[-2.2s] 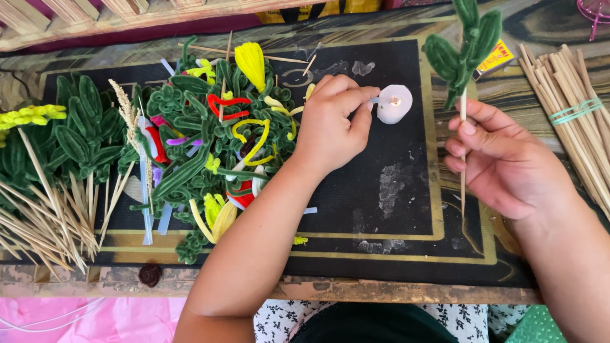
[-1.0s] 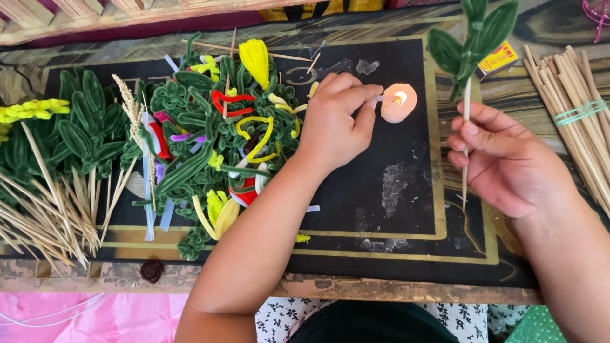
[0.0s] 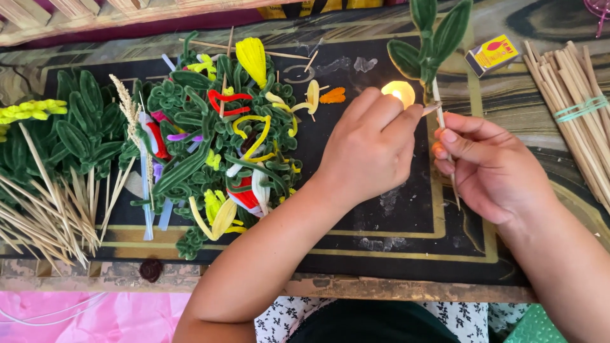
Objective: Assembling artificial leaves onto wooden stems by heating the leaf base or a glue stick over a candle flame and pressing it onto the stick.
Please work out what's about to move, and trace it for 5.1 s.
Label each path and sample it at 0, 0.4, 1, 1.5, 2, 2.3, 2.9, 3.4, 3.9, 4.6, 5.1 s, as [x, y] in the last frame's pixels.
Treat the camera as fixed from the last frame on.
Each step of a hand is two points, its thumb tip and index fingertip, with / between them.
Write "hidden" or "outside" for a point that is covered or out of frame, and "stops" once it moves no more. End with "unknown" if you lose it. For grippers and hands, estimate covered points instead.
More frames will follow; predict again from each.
wooden stem with green pipe-cleaner leaves: [436, 91] [435, 92] [458, 89] [453, 95] [459, 95] [440, 104] [383, 151] [377, 177] [381, 178] [383, 178] [377, 184]
short translucent glue stick: [426, 111] [422, 116] [437, 143] [88, 180] [92, 137] [143, 102] [65, 126] [361, 138] [363, 110] [372, 123] [368, 103]
single green pipe-cleaner leaf: hidden hidden hidden hidden hidden hidden [184, 173] [351, 178] [361, 172] [369, 164] [366, 163]
left hand: [412, 120]/[421, 107] [412, 118]/[401, 125] [432, 144]/[419, 149] [75, 201]/[106, 180] [116, 156]/[98, 158] [157, 141]/[143, 126] [167, 161]/[82, 158] [331, 155]/[334, 159] [344, 149]/[345, 146] [346, 166]/[351, 152] [341, 154]/[348, 130]
right hand: [445, 140]/[447, 120] [445, 139]/[445, 122] [467, 135]/[477, 124] [463, 144]/[466, 128] [466, 133]/[465, 128] [452, 148]/[452, 133] [408, 188]/[394, 164] [393, 196]/[381, 183] [392, 194]/[385, 183] [384, 179]/[397, 179] [383, 187]/[400, 185]

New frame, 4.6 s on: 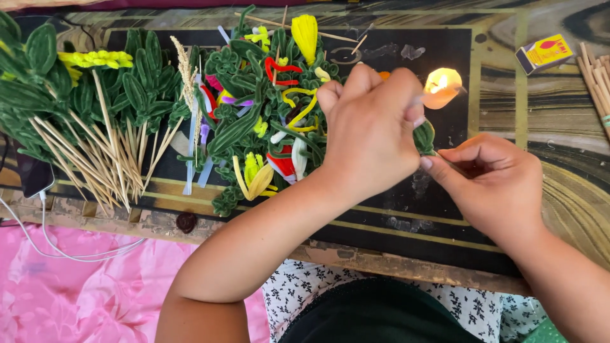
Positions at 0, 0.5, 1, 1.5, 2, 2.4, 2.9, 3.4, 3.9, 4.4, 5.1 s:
wooden stem with green pipe-cleaner leaves: [431, 155] [422, 162] [417, 161] [420, 167] [425, 165] [512, 117] [547, 70] [541, 70] [536, 70] [532, 70] [529, 71]
short translucent glue stick: [434, 96] [427, 81] [393, 33] [407, 25] [435, 67] outside [429, 77] stops
single green pipe-cleaner leaf: [423, 136] [413, 141] [407, 139] [413, 146] [415, 145] [510, 91] [576, 43] [567, 45] [562, 46] [558, 47] [552, 47]
left hand: [398, 138]/[410, 121] [390, 130]/[403, 106] [407, 71]/[380, 64] [419, 68]/[396, 60] [425, 67]/[441, 60] outside [420, 81]/[437, 77] stops
right hand: [427, 160]/[441, 161] [426, 167]/[443, 167] [432, 166]/[439, 167] [431, 177]/[446, 176] [441, 176]/[445, 175] [524, 137]/[533, 125] [543, 112]/[546, 102] [537, 114]/[542, 101] [532, 114]/[536, 101] [531, 115]/[533, 101] [526, 117]/[527, 103]

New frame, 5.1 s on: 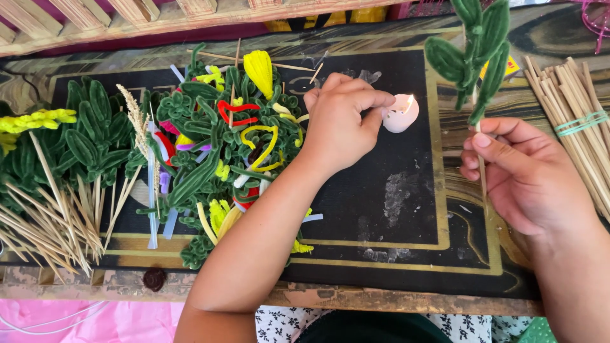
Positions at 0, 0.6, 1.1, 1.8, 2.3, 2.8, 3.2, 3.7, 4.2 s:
wooden stem with green pipe-cleaner leaves: [476, 99] [475, 99] [475, 99] [453, 102] [442, 108] [440, 112] [438, 114] [475, 95] [479, 90]
short translucent glue stick: [387, 108] [388, 108] [388, 108] [428, 121] [430, 126] [430, 137] [429, 143] [222, 49] [90, 118]
single green pipe-cleaner leaf: [494, 76] [495, 76] [496, 76] [470, 86] [456, 94] [449, 98] [448, 99] [489, 80] [491, 73]
left hand: [380, 111]/[394, 107] [380, 111]/[394, 107] [380, 111]/[394, 107] [417, 122]/[430, 118] [424, 127]/[438, 125] [419, 139]/[434, 138] [413, 141]/[429, 144] [224, 68]/[199, 80] [126, 127]/[124, 131]
right hand: [479, 143]/[478, 131] [480, 143]/[479, 130] [479, 143]/[480, 130] [460, 145]/[462, 138] [451, 152]/[453, 141] [452, 154]/[453, 140] [453, 156]/[454, 141] [482, 143]/[485, 131] [486, 133]/[489, 123]

